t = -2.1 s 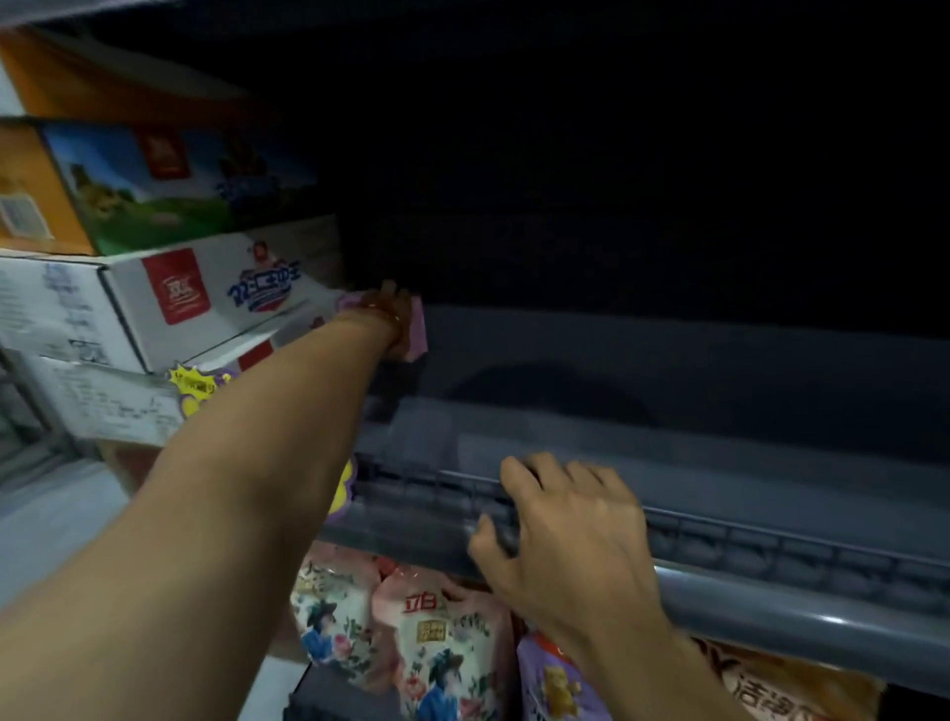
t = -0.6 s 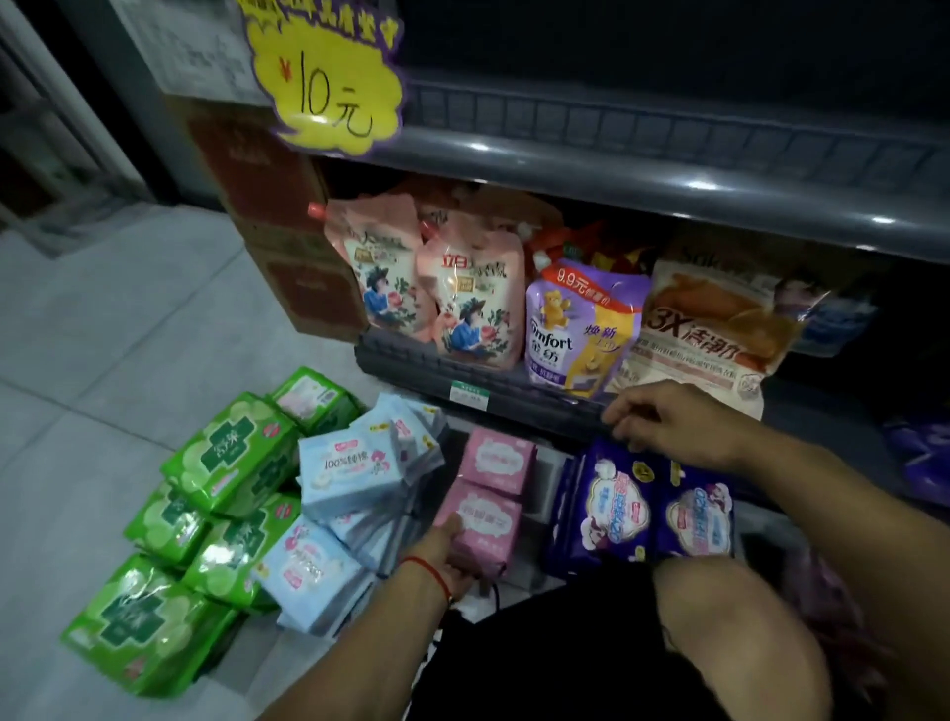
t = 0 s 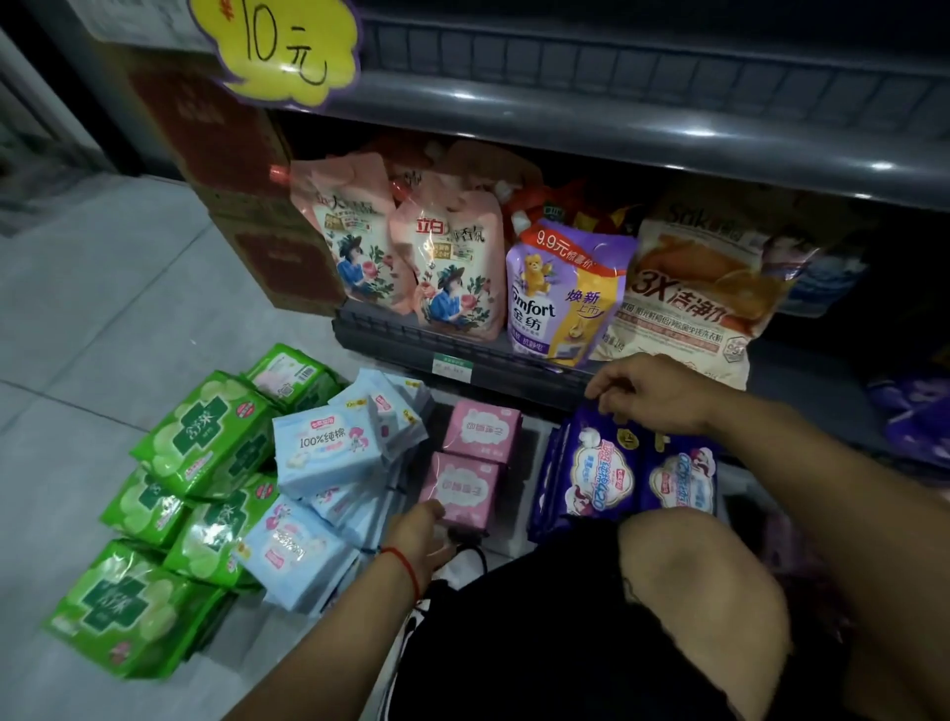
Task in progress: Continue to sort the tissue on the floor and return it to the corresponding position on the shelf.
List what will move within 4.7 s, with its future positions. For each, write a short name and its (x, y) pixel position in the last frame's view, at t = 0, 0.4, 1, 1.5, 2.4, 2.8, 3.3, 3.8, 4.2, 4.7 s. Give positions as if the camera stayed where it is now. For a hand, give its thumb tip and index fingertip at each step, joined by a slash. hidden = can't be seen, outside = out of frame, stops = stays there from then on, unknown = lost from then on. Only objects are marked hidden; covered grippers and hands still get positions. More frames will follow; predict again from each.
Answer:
small pink tissue pack: (462, 491) (462, 491) (462, 491) (462, 491) (455, 495) (467, 477) (687, 298) outside outside outside
small pink tissue pack: (482, 430) (482, 430) (482, 430) (482, 430) (482, 437) (514, 417) (866, 349) outside outside outside
left hand: (445, 510)/(449, 507) (556, 387)/(574, 372) (615, 358)/(621, 355) (507, 406)/(495, 409) (464, 492)/(453, 502) (473, 474)/(462, 474) (665, 317)/(652, 249) outside outside outside
right hand: (606, 397)/(588, 399) (724, 368)/(699, 361) (779, 395)/(768, 405) (498, 445)/(496, 417) (484, 466)/(501, 411) (509, 442)/(528, 380) (843, 367)/(834, 322) outside outside outside

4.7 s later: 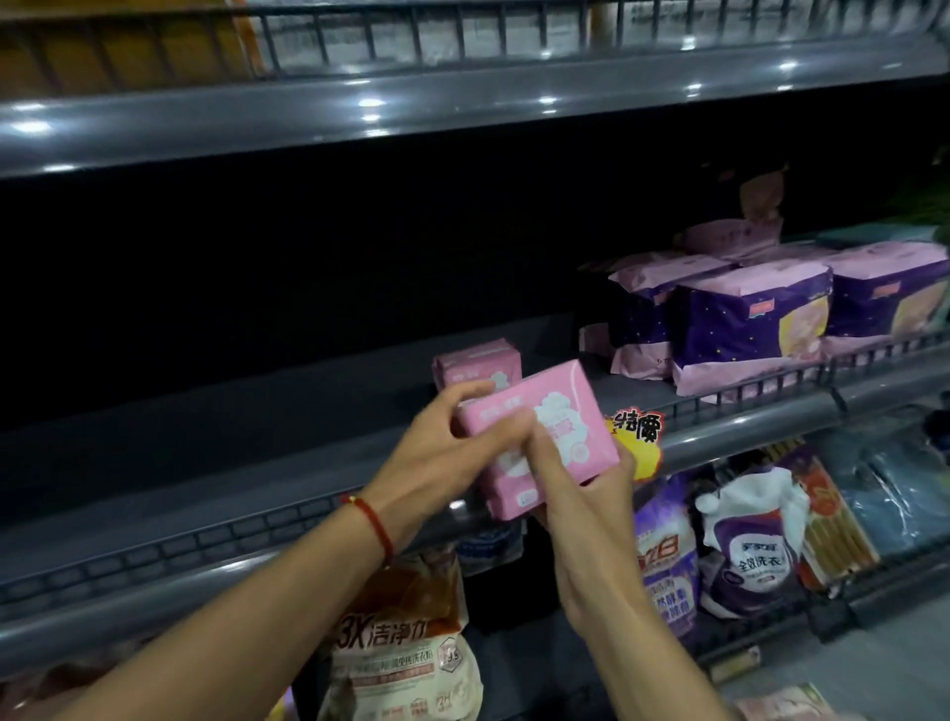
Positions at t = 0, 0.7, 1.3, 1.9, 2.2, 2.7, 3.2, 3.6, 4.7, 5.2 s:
small pink tissue pack: (478, 369) (478, 369) (516, 339) (552, 314) (553, 313) (551, 314) (537, 325) stops
small pink tissue pack: (537, 437) (417, 411) (518, 391) (561, 349) stops
dark purple tissue pack: hidden hidden hidden hidden hidden hidden (468, 450) outside stops
dark purple tissue pack: hidden hidden hidden hidden hidden hidden (534, 434) outside stops
left hand: (534, 412)/(508, 391) (414, 418)/(402, 375) (523, 394)/(496, 338) (562, 350)/(534, 311) (571, 352)/(532, 312) (564, 368)/(526, 312) (434, 384)/(449, 355) outside outside outside
right hand: (526, 429)/(579, 422) (524, 396)/(523, 342) (586, 347)/(566, 335) (632, 372)/(634, 377) (631, 373)/(633, 379) (628, 374)/(633, 383) (628, 359)/(611, 361) outside outside outside

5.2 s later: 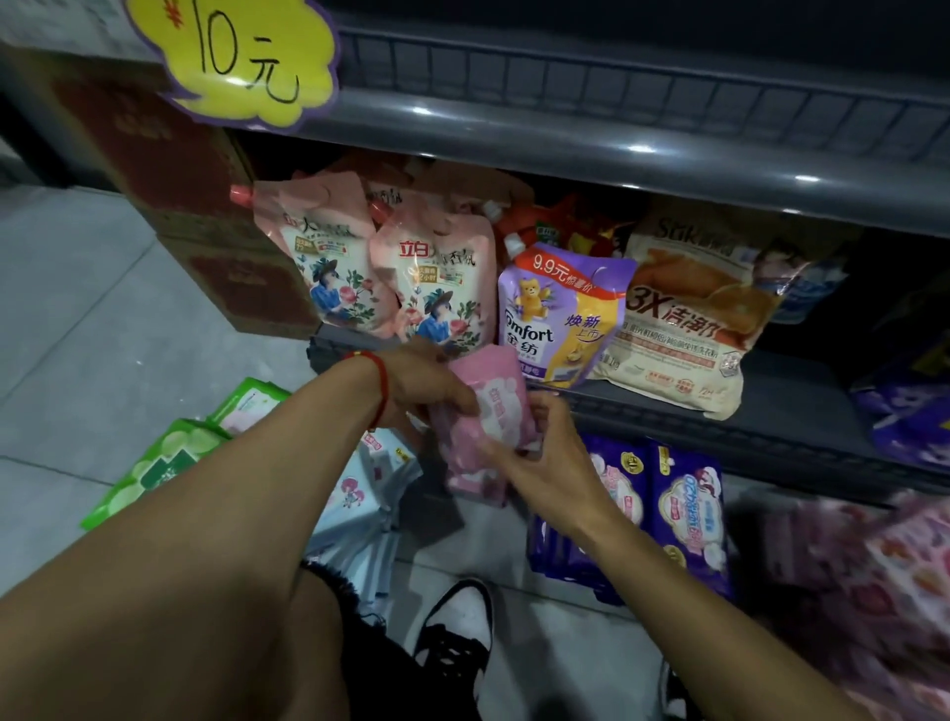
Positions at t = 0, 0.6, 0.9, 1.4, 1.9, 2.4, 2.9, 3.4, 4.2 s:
small pink tissue pack: (487, 406) (440, 400) (427, 386) (576, 411) outside outside outside outside outside
small pink tissue pack: (478, 483) (478, 483) (482, 463) (742, 423) outside outside outside outside outside
left hand: (481, 419)/(466, 387) (452, 356)/(437, 351) (454, 334)/(430, 341) (648, 277)/(604, 349) outside outside outside outside outside
right hand: (478, 442)/(515, 404) (481, 491)/(487, 438) (495, 503)/(504, 437) (779, 513)/(765, 338) outside outside outside outside outside

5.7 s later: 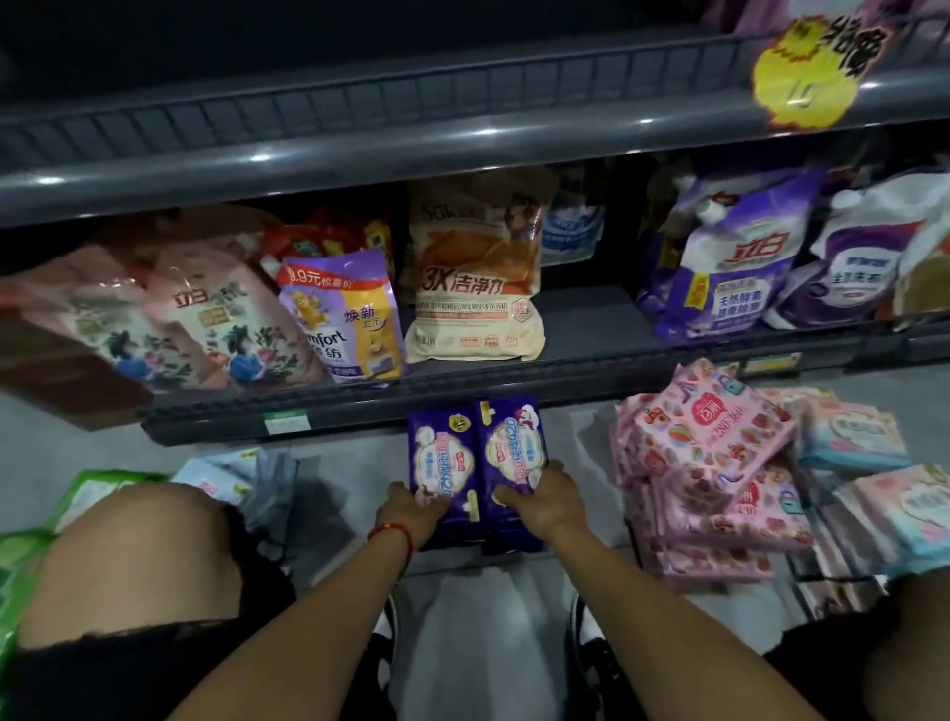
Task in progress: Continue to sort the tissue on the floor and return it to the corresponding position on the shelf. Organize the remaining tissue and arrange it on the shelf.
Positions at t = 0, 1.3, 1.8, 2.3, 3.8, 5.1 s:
dark purple tissue pack: hidden (404, 416) (399, 396) (374, 385) (638, 10) outside
dark purple tissue pack: hidden (530, 408) (501, 434) (508, 399) (649, 180) outside
left hand: (449, 500)/(415, 499) (447, 448)/(418, 429) (440, 437)/(433, 420) (398, 394)/(416, 391) (587, 244)/(496, 53) (588, 4)/outside
right hand: (494, 492)/(537, 477) (522, 454)/(549, 416) (521, 443)/(524, 418) (517, 432)/(511, 418) (670, 205)/outside (658, 30)/outside

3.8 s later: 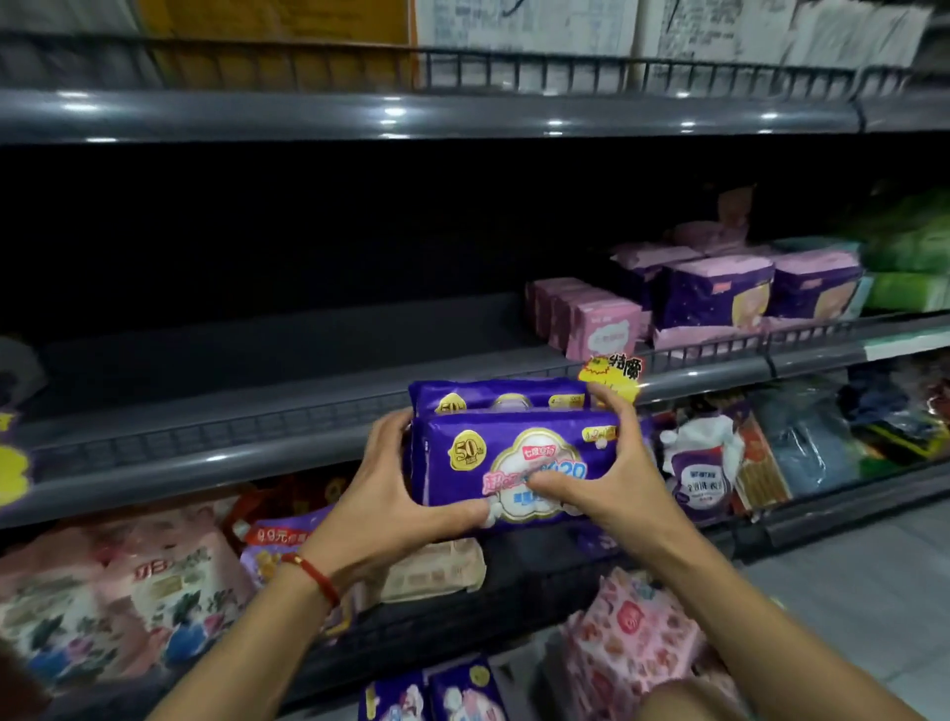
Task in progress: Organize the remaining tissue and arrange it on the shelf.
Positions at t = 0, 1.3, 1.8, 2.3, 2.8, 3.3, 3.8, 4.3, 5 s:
dark purple tissue pack: (497, 398) (490, 291) (493, 289) (494, 289) (495, 290) (496, 288) (498, 285) (490, 290) (490, 290)
dark purple tissue pack: (520, 467) (495, 329) (496, 326) (497, 325) (497, 325) (499, 323) (503, 319) (499, 310) (499, 310)
dark purple tissue pack: (395, 702) (395, 702) (395, 702) (395, 702) (395, 702) (395, 702) (395, 702) (395, 702) outside
left hand: (489, 513)/(433, 409) (482, 338)/(477, 284) (487, 331)/(478, 281) (485, 330)/(477, 283) (486, 330)/(475, 281) (491, 326)/(480, 283) (491, 312)/(464, 268) (405, 597)/(417, 585) outside
right hand: (529, 484)/(582, 383) (519, 367)/(520, 340) (520, 364)/(517, 347) (525, 360)/(521, 346) (528, 359)/(523, 345) (532, 359)/(527, 345) (531, 354)/(524, 341) (469, 609)/(476, 604) outside

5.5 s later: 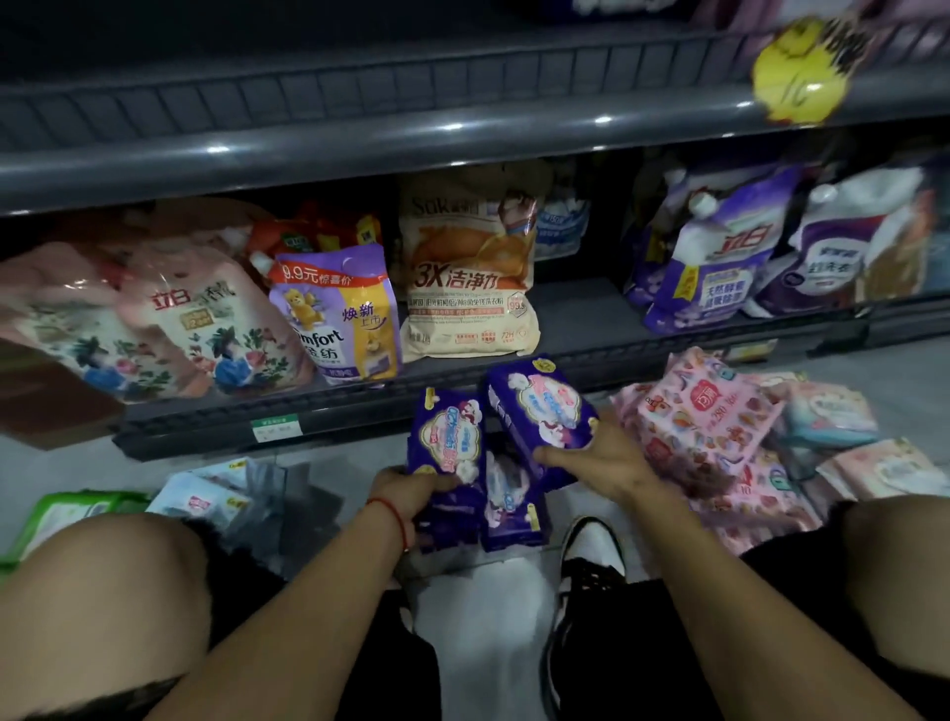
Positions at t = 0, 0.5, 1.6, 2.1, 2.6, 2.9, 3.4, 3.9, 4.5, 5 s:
dark purple tissue pack: (448, 446) (433, 383) (525, 233) outside outside outside outside outside outside hidden
dark purple tissue pack: (545, 416) (594, 339) (661, 269) outside outside outside outside outside outside hidden
left hand: (470, 486)/(443, 476) (439, 336)/(418, 308) (528, 235)/(531, 262) outside (600, 9)/outside (627, 29)/outside (660, 7)/outside (611, 59)/outside (480, 113)/(504, 76) (448, 482)/(422, 499)
right hand: (527, 457)/(570, 428) (662, 413)/(638, 277) (687, 280)/(666, 269) outside outside outside outside outside (613, 241)/(602, 238) (523, 501)/(533, 483)

